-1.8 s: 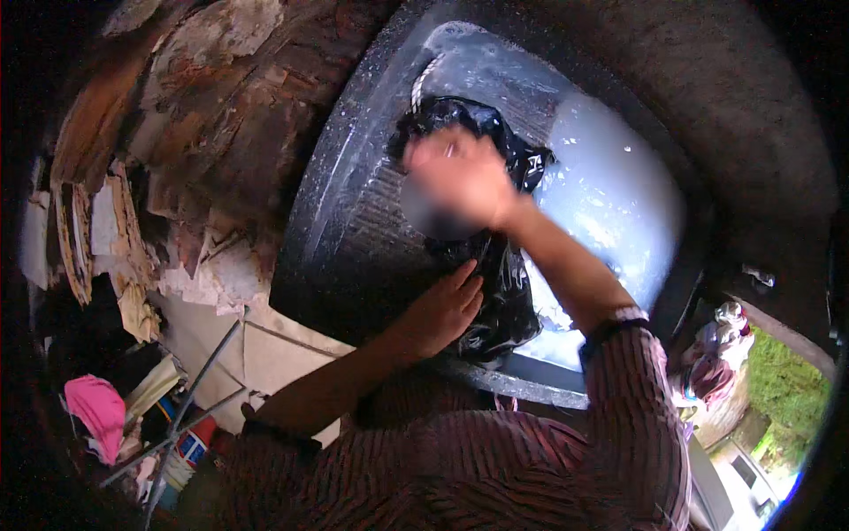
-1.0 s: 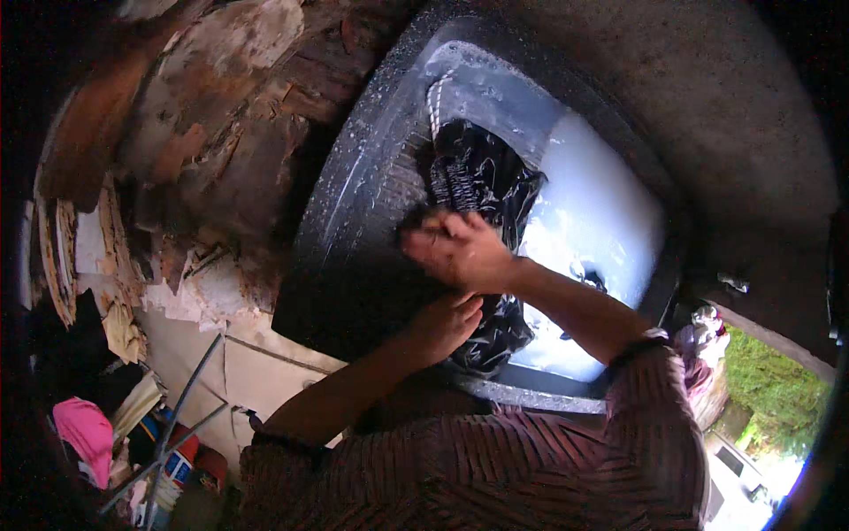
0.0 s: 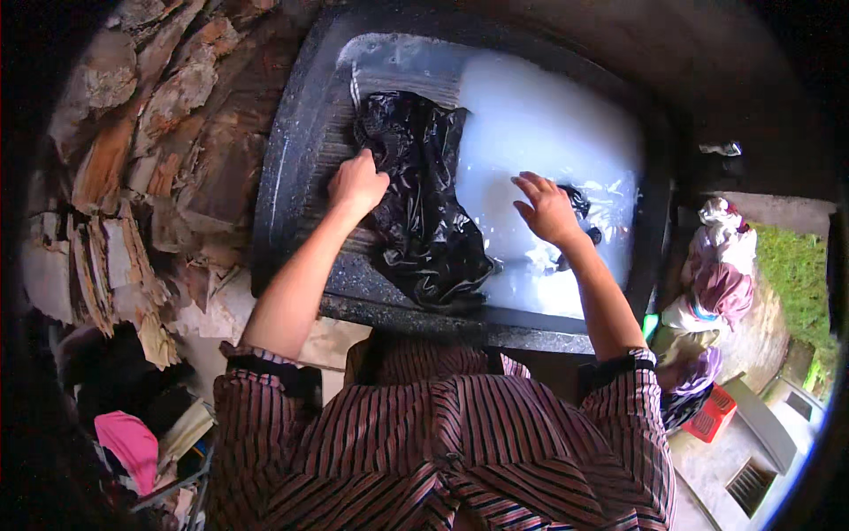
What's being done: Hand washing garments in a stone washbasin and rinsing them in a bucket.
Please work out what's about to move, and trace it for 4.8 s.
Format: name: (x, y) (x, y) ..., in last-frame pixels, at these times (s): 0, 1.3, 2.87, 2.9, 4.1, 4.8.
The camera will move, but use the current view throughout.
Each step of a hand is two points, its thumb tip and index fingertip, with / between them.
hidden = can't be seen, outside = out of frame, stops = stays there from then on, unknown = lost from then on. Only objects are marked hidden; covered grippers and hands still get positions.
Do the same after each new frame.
black drawstring pants: (419, 192) (518, 149) (563, 196) (549, 199) (359, 164) (409, 138)
left hand: (376, 173)/(364, 162) (412, 23)/(428, 7) (461, 106)/(528, 126) (450, 93)/(518, 106) (348, 168)/(333, 151) (398, 144)/(393, 139)
right hand: (518, 205)/(516, 179) (572, 188)/(584, 137) (666, 218)/(669, 132) (610, 263)/(635, 166) (370, 165)/(372, 137) (415, 146)/(420, 137)

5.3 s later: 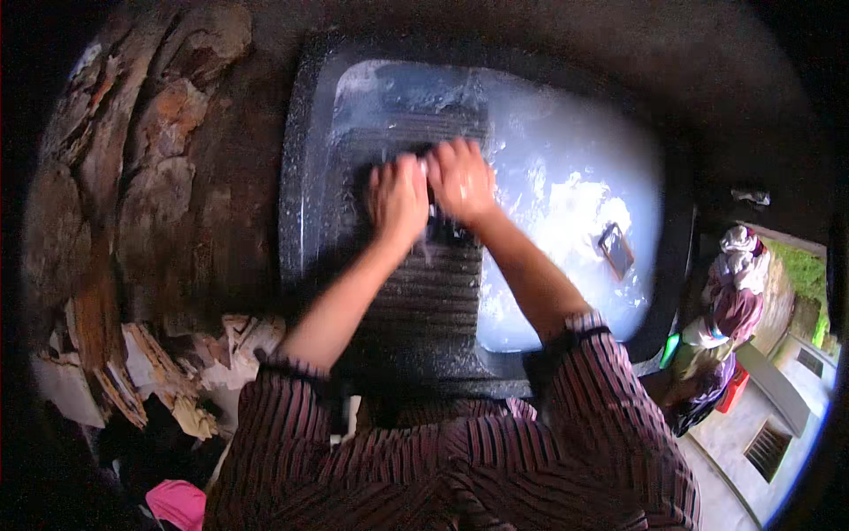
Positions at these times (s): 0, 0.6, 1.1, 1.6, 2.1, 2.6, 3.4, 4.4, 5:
black drawstring pants: (432, 199) (448, 194) (430, 225) (426, 241) (447, 195) (434, 213) (410, 250) (452, 251) (557, 175)
left hand: (422, 174)/(414, 167) (426, 153)/(414, 160) (415, 205)/(403, 188) (420, 247)/(412, 237) (414, 138)/(402, 150) (415, 139)/(403, 148) (437, 295)/(426, 294) (419, 273)/(408, 232) (504, 244)/(501, 227)
right hand: (432, 162)/(440, 161) (498, 129)/(494, 126) (439, 208)/(439, 197) (441, 255)/(446, 243) (574, 132)/(572, 126) (563, 165)/(559, 161) (432, 263)/(433, 254) (489, 262)/(499, 228) (552, 251)/(568, 228)

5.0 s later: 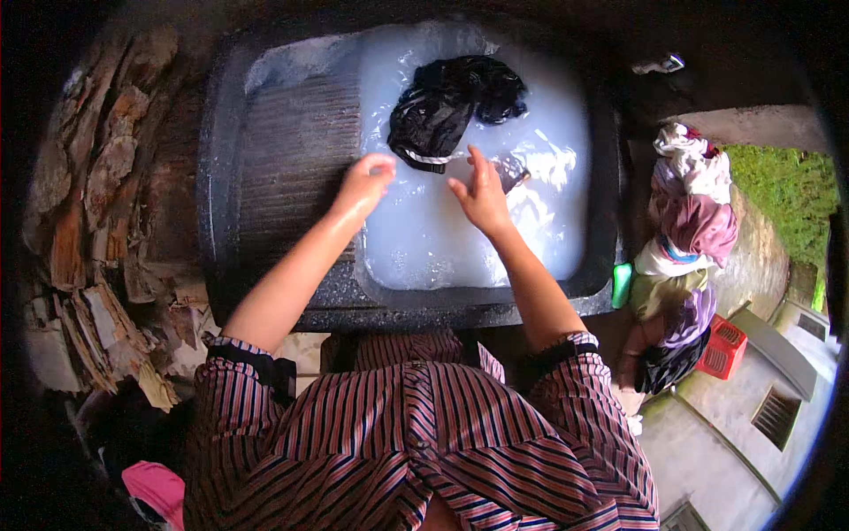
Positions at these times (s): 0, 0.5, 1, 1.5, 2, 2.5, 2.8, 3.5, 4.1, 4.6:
black drawstring pants: (444, 104) (467, 85) (458, 101) (473, 117) outside (466, 111) (471, 114) (455, 105) (456, 135) (427, 137)
left hand: (394, 177)/(394, 163) (412, 119)/(407, 103) (410, 169)/(410, 176) (391, 94)/(395, 96) unknown
right hand: (453, 181)/(468, 155) (453, 175)/(462, 130) (477, 194)/(476, 179) (533, 108)/(531, 97) unknown

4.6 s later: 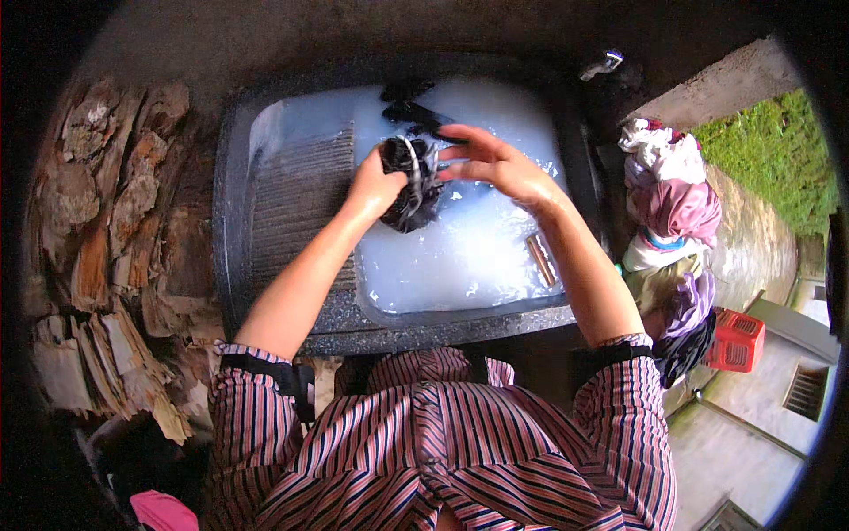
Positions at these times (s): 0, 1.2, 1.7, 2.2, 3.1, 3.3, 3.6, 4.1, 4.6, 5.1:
black drawstring pants: (411, 173) (447, 168) (402, 45) (354, 205) (321, 234) (328, 189) (317, 206) (320, 207) (317, 187) (352, 162)
left hand: (407, 176)/(406, 145) (374, 234)/(385, 234) (364, 187)/(427, 194) (305, 139)/(326, 137) (310, 251)/(303, 234) (314, 177)/(312, 160) (312, 225)/(307, 219) (318, 215)/(310, 203) (318, 200)/(310, 194) (319, 138)/(311, 139)
right hand: (460, 174)/(449, 133) (469, 124)/(464, 118) outside (433, 219)/(424, 227) (325, 250)/(322, 224) (327, 171)/(328, 153) (322, 225)/(328, 211) (327, 213)/(339, 204) (320, 194)/(329, 184) (406, 115)/(403, 122)

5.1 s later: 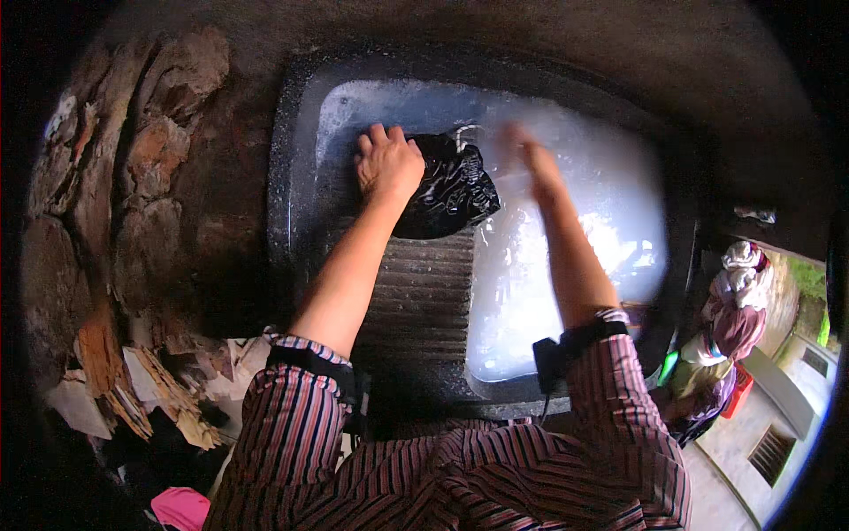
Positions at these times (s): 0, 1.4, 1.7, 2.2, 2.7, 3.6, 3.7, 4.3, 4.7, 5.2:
black drawstring pants: (444, 186) (416, 214) (431, 194) (395, 234) (411, 235) (423, 211) (442, 207) (406, 275) (407, 274) (403, 255)
left hand: (404, 145)/(388, 140) (404, 216)/(395, 212) (393, 166)/(383, 169) (386, 207)/(374, 192) (398, 233)/(390, 227) (402, 168)/(389, 166) (409, 165)/(396, 160) (418, 304)/(404, 296) (426, 325)/(413, 311) (410, 285)/(403, 274)
right hand: (512, 134)/(500, 135) (416, 206)/(420, 195) (489, 129)/(496, 126) (398, 223)/(398, 198) (411, 208)/(405, 198) (551, 164)/(542, 158) (563, 168)/(556, 162) (421, 277)/(414, 252) (418, 291)/(421, 284) (407, 260)/(408, 255)

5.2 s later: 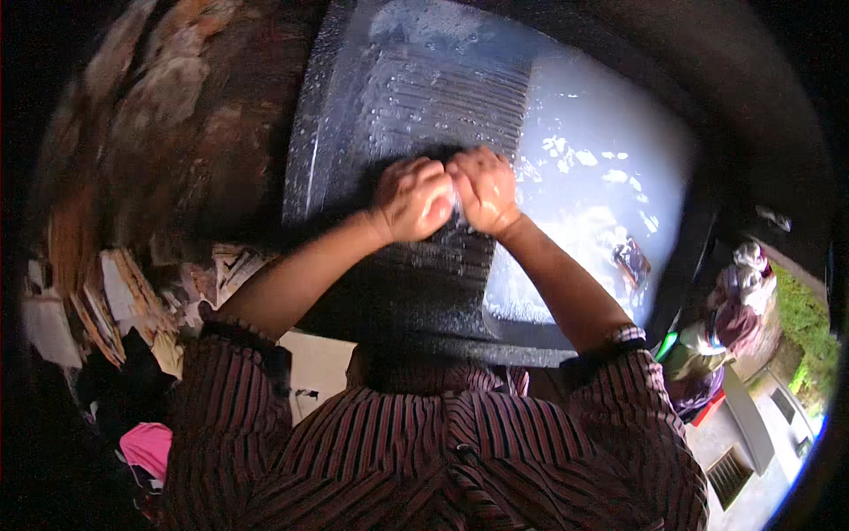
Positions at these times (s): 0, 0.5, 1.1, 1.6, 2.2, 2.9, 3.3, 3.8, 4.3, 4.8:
black drawstring pants: (444, 173) (448, 198) (591, 175) (573, 167) (552, 175) (565, 143) (565, 125) (595, 148) (616, 175) (605, 192)
left hand: (450, 202)/(444, 189) (396, 198)/(375, 182) (559, 232)/(550, 182) (530, 239)/(554, 219) (514, 195)/(516, 185) (548, 210)/(522, 188) (524, 184)/(510, 150) (599, 177)/(593, 159) (542, 161)/(544, 135) (559, 192)/(581, 174)
right hand: (452, 176)/(452, 172) (494, 257)/(517, 221) (589, 258)/(609, 235) (628, 241)/(632, 219) (608, 212)/(612, 200) (599, 241)/(609, 227) (588, 206)/(602, 181) (570, 187)/(600, 167) (671, 187)/(675, 162) (639, 225)/(631, 210)

